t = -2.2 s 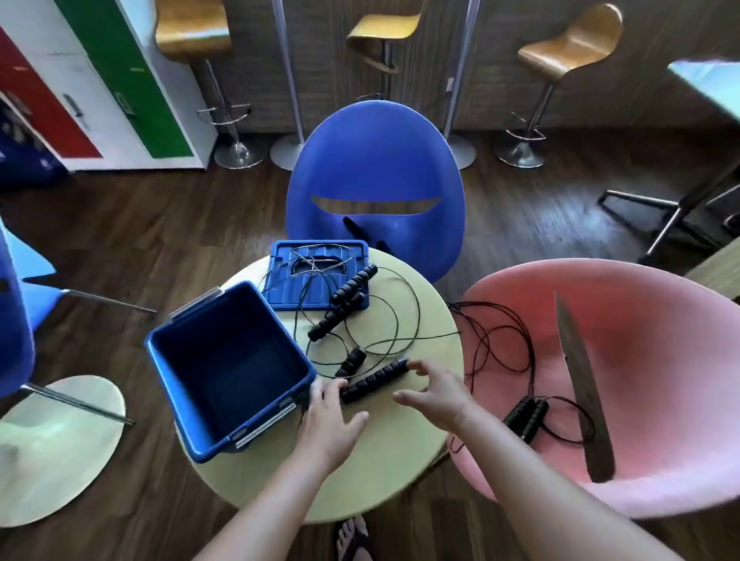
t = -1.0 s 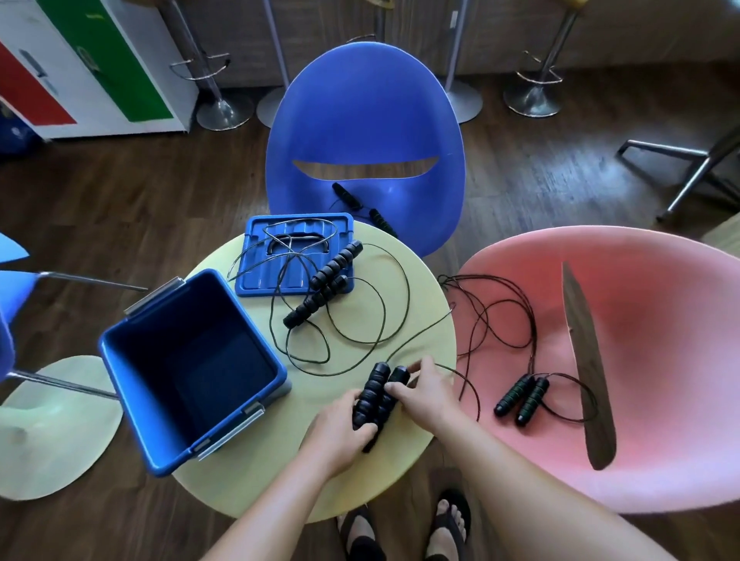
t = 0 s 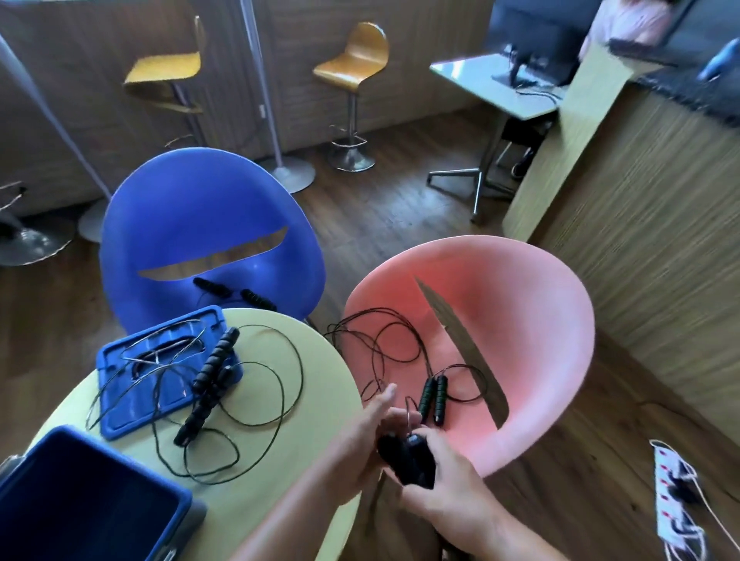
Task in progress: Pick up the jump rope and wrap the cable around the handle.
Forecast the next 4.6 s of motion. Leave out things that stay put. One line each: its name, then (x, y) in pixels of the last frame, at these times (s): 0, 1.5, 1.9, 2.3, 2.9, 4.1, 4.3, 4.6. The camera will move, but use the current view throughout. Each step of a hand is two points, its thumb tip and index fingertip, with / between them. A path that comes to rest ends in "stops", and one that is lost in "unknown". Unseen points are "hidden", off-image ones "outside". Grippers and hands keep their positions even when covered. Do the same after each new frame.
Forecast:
black jump rope with foam handles: (408, 459) outside outside hidden hidden hidden hidden hidden
left hand: (398, 392)/(422, 426) outside outside unknown
right hand: (403, 491)/(399, 444) outside unknown

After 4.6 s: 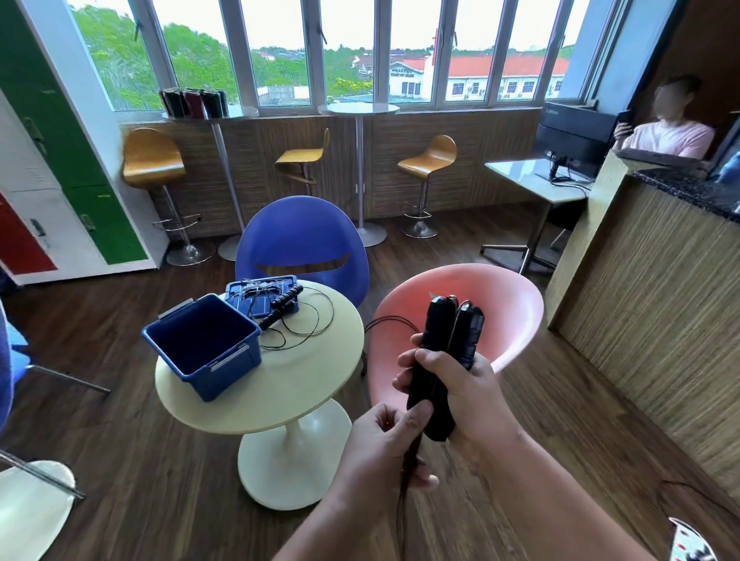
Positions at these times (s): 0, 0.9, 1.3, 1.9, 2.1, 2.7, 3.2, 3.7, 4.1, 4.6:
black jump rope with foam handles: (445, 364) (442, 355) (417, 364) (378, 328) (359, 333) (404, 399) (399, 446) (350, 419) (385, 398) (397, 463)
left hand: (436, 407)/(407, 429) (410, 424)/(423, 432) (427, 400)/(431, 395) (380, 351)/(384, 360) (364, 354)/(364, 367) (398, 437)/(396, 438) (397, 486)/(376, 461) (361, 430)/(347, 434) (370, 423)/(381, 415) (375, 483)/(380, 473)
right hand: (419, 357)/(413, 345) (423, 334)/(410, 331) (404, 345)/(382, 340) (373, 441)/(355, 457) (403, 449)/(418, 468) (421, 445)/(441, 444) (389, 408)/(412, 389) (359, 408)/(386, 424) (384, 469)/(405, 511) (396, 433)/(419, 431)

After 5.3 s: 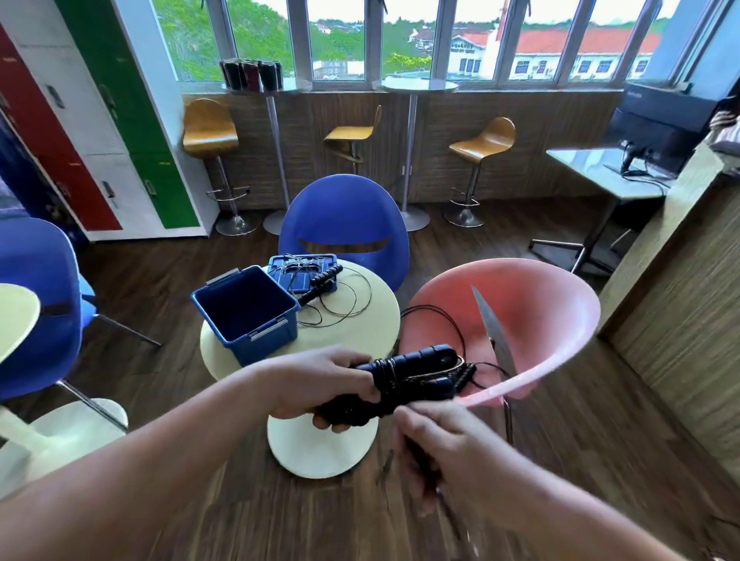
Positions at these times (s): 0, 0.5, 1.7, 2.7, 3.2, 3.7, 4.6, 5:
black jump rope with foam handles: (391, 384) (416, 389) (367, 401) (371, 384) (387, 363) (391, 387) (375, 354) (385, 363)
left hand: (374, 399)/(378, 396) (399, 419)/(400, 387) (369, 406)/(353, 426) (376, 392)/(362, 401) (387, 369)/(376, 384) (382, 392)/(374, 404) (379, 358)/(368, 373) (385, 381)/(380, 385)
right hand: (392, 412)/(405, 458) (432, 429)/(429, 419) (393, 444)/(407, 483) (415, 356)/(402, 366) (407, 406)/(397, 430) (432, 414)/(445, 418) (415, 362)/(415, 361) (423, 392)/(422, 411)

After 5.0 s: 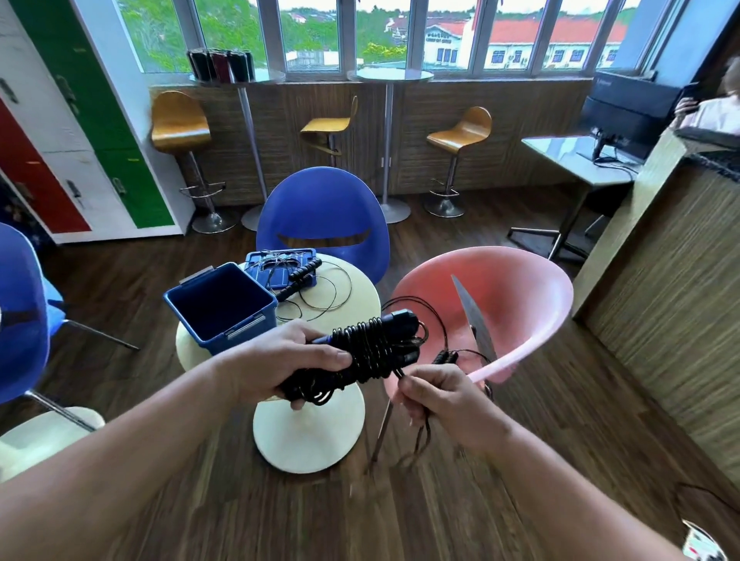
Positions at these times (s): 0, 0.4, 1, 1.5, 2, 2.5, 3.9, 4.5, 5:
black jump rope with foam handles: (356, 354) (339, 373) (319, 360) (335, 350) (345, 350) (355, 395) (327, 382) (334, 395) (344, 410)
left hand: (353, 372)/(352, 377) (333, 392)/(326, 394) (322, 364)/(305, 375) (334, 354)/(328, 371) (336, 358)/(344, 381) (340, 391)/(359, 431) (331, 372)/(335, 358) (332, 366)/(361, 379) (349, 384)/(372, 402)
right hand: (394, 382)/(396, 401) (400, 371)/(400, 375) (360, 329)/(377, 335) (369, 372)/(357, 393) (376, 396)/(367, 430) (393, 413)/(393, 408) (381, 421)/(414, 461) (409, 408)/(414, 431) (422, 336)/(420, 342)

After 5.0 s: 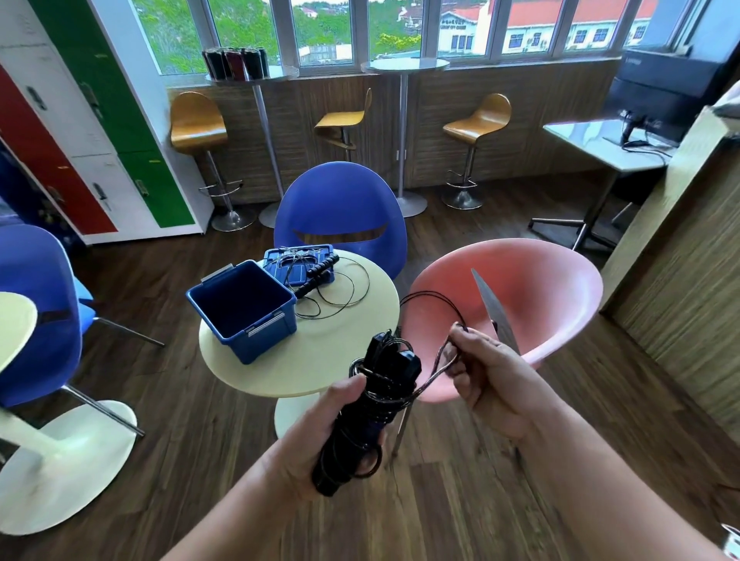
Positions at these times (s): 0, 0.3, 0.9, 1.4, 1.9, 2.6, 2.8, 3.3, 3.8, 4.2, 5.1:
black jump rope with foam handles: (368, 411) (357, 415) (359, 398) (369, 418) (371, 432) (375, 409) (377, 409) (391, 393) (413, 382) (434, 352) (447, 363)
left hand: (373, 385)/(396, 403) (359, 387)/(387, 414) (371, 381)/(364, 374) (376, 409)/(379, 392) (389, 427)/(391, 396) (371, 389)/(363, 377) (380, 392)/(367, 381) (399, 373)/(391, 383) (367, 351)/(380, 396) (372, 397)/(380, 430) (423, 394)/(422, 422)
right hand: (447, 335)/(444, 341) (426, 344)/(407, 350) (426, 363)/(424, 359) (440, 358)/(420, 352) (380, 411)/(377, 367) (376, 391)/(383, 366) (390, 389)/(386, 361) (414, 360)/(421, 357) (437, 307)/(421, 330) (480, 297)/(460, 312) (471, 310)/(466, 328)

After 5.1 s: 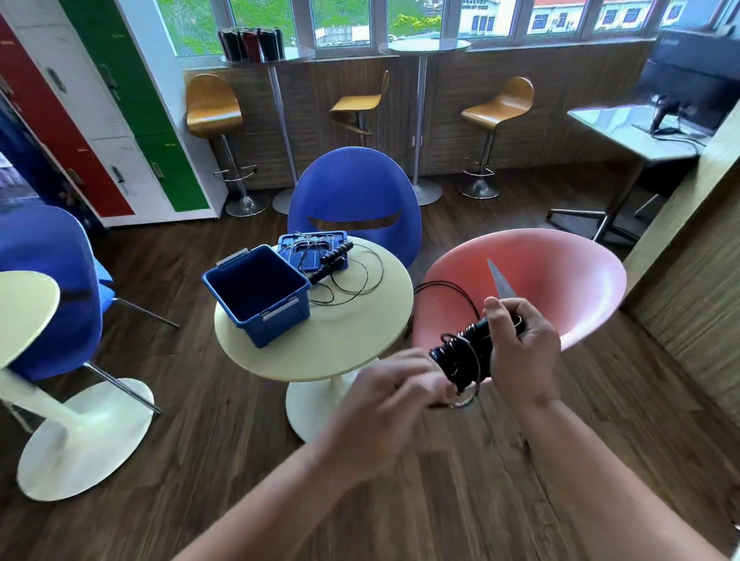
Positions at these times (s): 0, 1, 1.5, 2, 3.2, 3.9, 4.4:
black jump rope with foam handles: (468, 353) (492, 363) (490, 360) (447, 345) (394, 360) (417, 357) (418, 367)
left hand: (446, 382)/(444, 411) (427, 379)/(421, 378) (443, 398)/(444, 399) (421, 350)/(452, 367) (406, 371)/(409, 345) (367, 342)/(372, 320) (375, 352)/(374, 353)
right hand: (494, 299)/(487, 317) (541, 315)/(526, 329) (533, 307)/(525, 324) (501, 308)/(483, 324) (442, 319)/(441, 331) (469, 316)/(443, 333) (480, 312)/(441, 332)

